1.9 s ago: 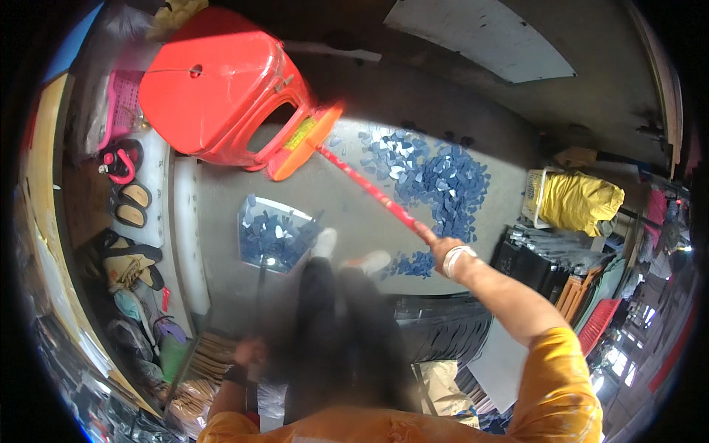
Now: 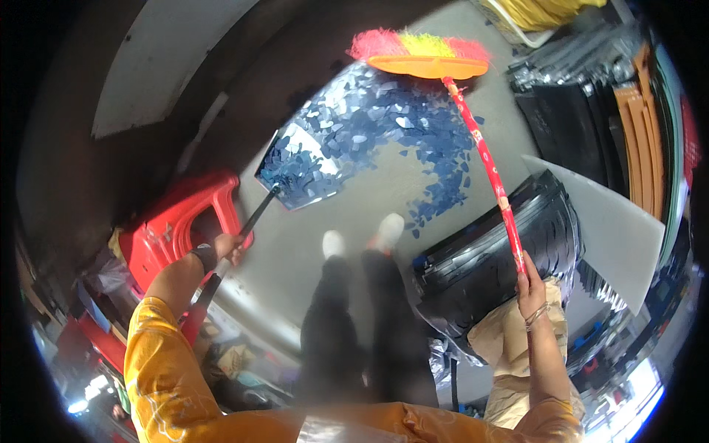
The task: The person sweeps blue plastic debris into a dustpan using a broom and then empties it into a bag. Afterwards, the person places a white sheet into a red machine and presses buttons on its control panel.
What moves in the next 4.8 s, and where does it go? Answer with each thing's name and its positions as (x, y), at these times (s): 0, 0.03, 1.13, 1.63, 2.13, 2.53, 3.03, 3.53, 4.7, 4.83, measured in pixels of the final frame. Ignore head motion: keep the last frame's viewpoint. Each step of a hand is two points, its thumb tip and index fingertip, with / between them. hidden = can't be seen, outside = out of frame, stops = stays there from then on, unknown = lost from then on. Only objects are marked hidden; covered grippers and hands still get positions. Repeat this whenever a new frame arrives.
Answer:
red broom with orange head: (428, 64) (435, 62) (397, 111) (368, 40) (442, 52) (411, 88) (471, 60) (467, 73) stops
long-handled metal dustpan: (299, 169) (304, 165) (332, 153) (291, 163) (308, 121) (345, 104) (339, 113) (330, 262) hidden outside
tan paper sack: (512, 349) (512, 349) (512, 349) (512, 349) (512, 349) (512, 349) (512, 349) (512, 349) (548, 390) (549, 388)
left hand: (242, 239)/(239, 245) (246, 234)/(243, 240) (271, 262)/(268, 272) (269, 239)/(268, 245) (287, 182)/(281, 185) (328, 142)/(318, 148) (294, 222)/(289, 223) (402, 333)/(409, 347) outside/(548, 435) outside/(558, 434)
right hand: (522, 272)/(526, 251) (522, 270)/(526, 249) (414, 368)/(434, 336) (405, 187)/(409, 154) (478, 235)/(492, 208) (398, 281)/(420, 238) (442, 295)/(468, 267) (394, 349)/(411, 326) unknown

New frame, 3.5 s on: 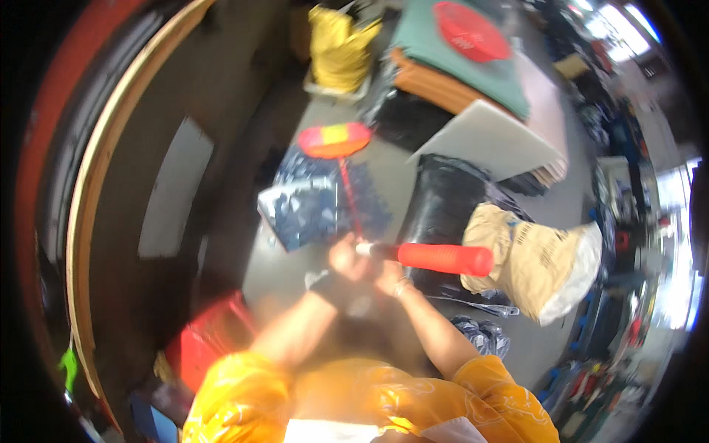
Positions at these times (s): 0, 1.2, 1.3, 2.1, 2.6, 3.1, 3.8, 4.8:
long-handled metal dustpan: (301, 214) (618, 333) (623, 325) (618, 294) (570, 391) (474, 384) (486, 381) (426, 308)
tan paper sack: (532, 261) (530, 243) (530, 244) (515, 253) (531, 256) stops
left hand: (351, 235)/(358, 238) (553, 276)/(549, 249) (559, 278)/(561, 243) (564, 247)/(565, 224) (589, 333)/(604, 315) (510, 315)/(522, 308) (581, 338)/(581, 337) (447, 303)/(441, 301)

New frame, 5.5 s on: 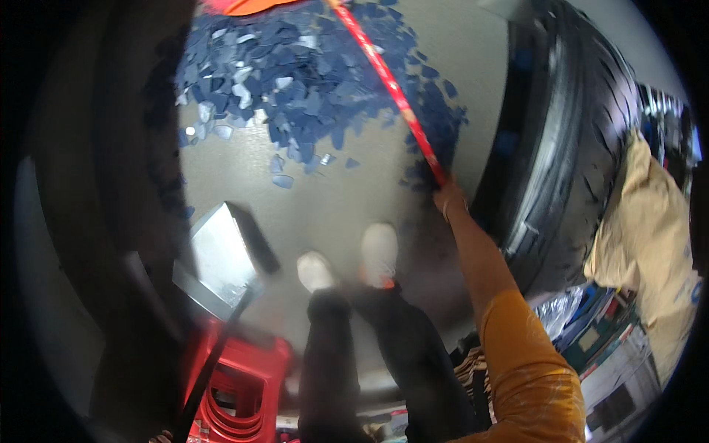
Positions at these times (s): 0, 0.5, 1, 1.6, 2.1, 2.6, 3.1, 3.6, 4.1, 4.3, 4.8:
red broom with orange head: (360, 39) outside outside (167, 59) (88, 209) (109, 37) hidden (117, 6) (83, 67) (126, 39) outside
long-handled metal dustpan: (219, 260) (192, 280) (189, 292) (169, 329) (177, 341) (149, 336) (83, 81) (114, 103) (117, 180) (126, 249) (154, 304)
left hand: outside (201, 435)/(209, 432) (262, 420)/(243, 398) outside outside (172, 427)/(181, 435) (67, 283)/(75, 300) (174, 370)/(184, 365) (225, 432)/(231, 434) outside (188, 434)/outside
right hand: (437, 190)/(446, 180) (475, 234)/(482, 200) unknown

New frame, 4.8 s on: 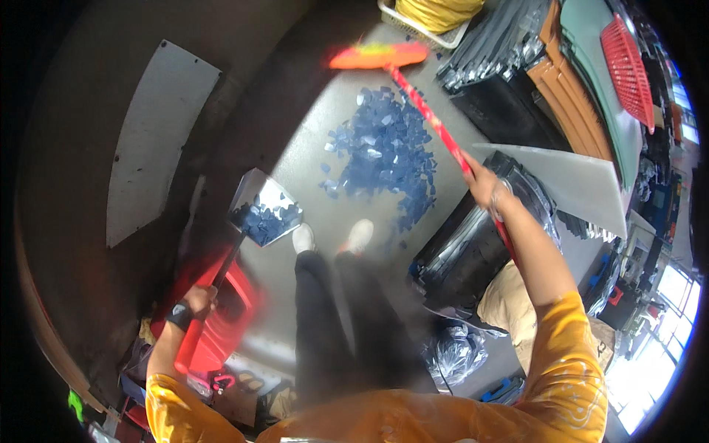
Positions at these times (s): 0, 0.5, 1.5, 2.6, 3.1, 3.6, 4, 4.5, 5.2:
red broom with orange head: (379, 58) (400, 72) (406, 145) (385, 132) (410, 131) (446, 122) (400, 148) (430, 116) (430, 116)
long-handled metal dustpan: (265, 208) (372, 160) (372, 159) (322, 182) (383, 146) (378, 146) (360, 156) (350, 186) outside
left hand: (213, 295)/(211, 303) (311, 215)/(307, 221) (375, 200)/(376, 202) (281, 269)/(277, 274) (348, 191)/(342, 196) (349, 190)/(345, 193) (275, 246)/(271, 250) (334, 295)/(331, 298) outside
right hand: (467, 175)/(464, 153) (463, 201)/(463, 188) (423, 281)/(431, 252) (476, 275)/(475, 253) (438, 278)/(444, 251) (461, 280)/(458, 253) (473, 333)/(478, 303) (360, 305)/(387, 275) outside

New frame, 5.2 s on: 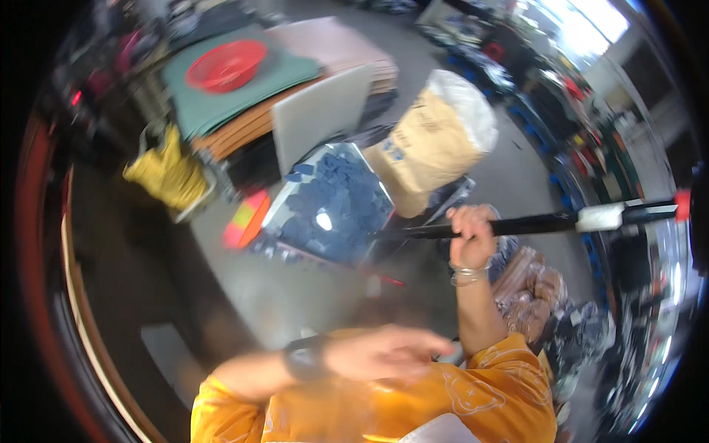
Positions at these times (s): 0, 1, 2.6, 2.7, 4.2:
red broom with orange head: (249, 219) (249, 219) (240, 238) (240, 239) (252, 255)
long-handled metal dustpan: (330, 205) (503, 94) (254, 310) (255, 310) (239, 310)
tan paper sack: (432, 142) (415, 155) (459, 159) stops
left hand: (424, 368)/(452, 338) (442, 128)/(448, 125) (253, 350)/(260, 344) (254, 351)/(261, 346) (252, 368)/(257, 366)
right hand: (477, 215)/(478, 227) (501, 16)/(507, 23) (337, 270)/(341, 259) (336, 267)/(340, 257) (320, 255)/(309, 248)

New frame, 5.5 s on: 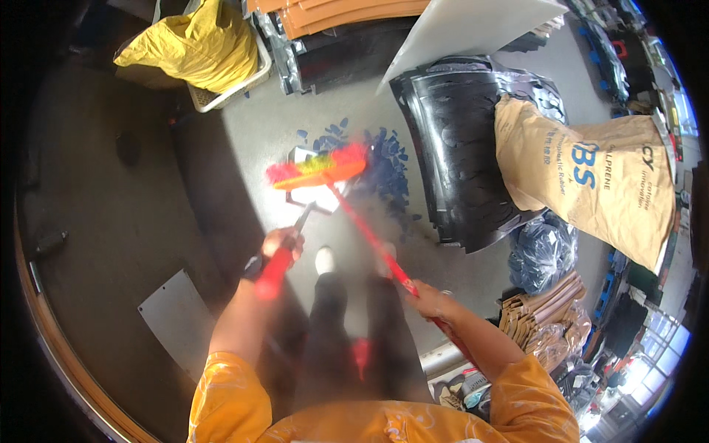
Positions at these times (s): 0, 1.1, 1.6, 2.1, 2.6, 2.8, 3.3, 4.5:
red broom with orange head: (319, 171) (316, 143) (377, 137) (333, 165) (363, 212) (323, 209) (362, 163) (315, 200)
long-handled metal dustpan: (316, 190) (295, 210) (295, 201) (301, 200) (302, 206) (292, 211) (282, 225) (270, 269)
left hand: (295, 230)/(297, 240) (269, 254)/(277, 263) (269, 241)/(269, 253) (268, 256)/(269, 263) (284, 262)/(284, 268) (284, 265)/(281, 267) (285, 283)/(283, 291) (321, 379)/(320, 376)
right hand: (410, 301)/(412, 290) (390, 260)/(389, 234) (423, 273)/(430, 251) (408, 350)/(408, 326) (380, 341)/(380, 324) (354, 349)/(355, 343) (410, 291)/(414, 268) (440, 286)/(425, 260)

